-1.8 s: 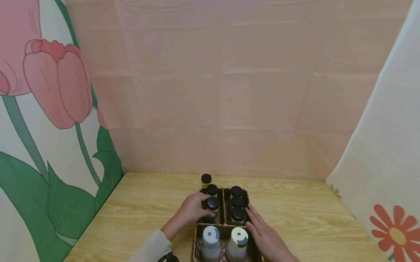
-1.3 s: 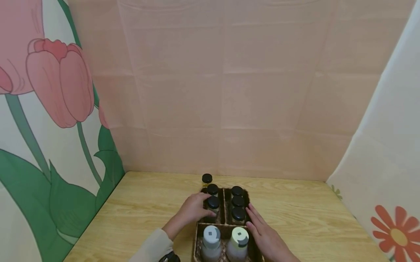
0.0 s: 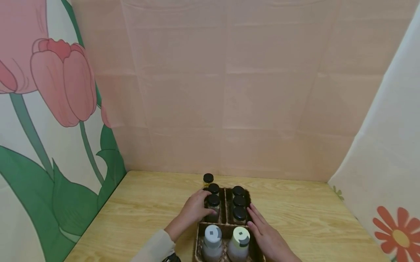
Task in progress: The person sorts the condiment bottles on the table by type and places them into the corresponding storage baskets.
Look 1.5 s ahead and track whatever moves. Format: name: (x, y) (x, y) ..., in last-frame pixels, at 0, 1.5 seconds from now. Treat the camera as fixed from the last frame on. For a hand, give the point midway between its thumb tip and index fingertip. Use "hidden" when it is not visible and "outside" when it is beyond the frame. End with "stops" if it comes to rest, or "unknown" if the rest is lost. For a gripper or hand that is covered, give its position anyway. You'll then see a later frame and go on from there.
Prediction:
left hand: (225, 204) (211, 183)

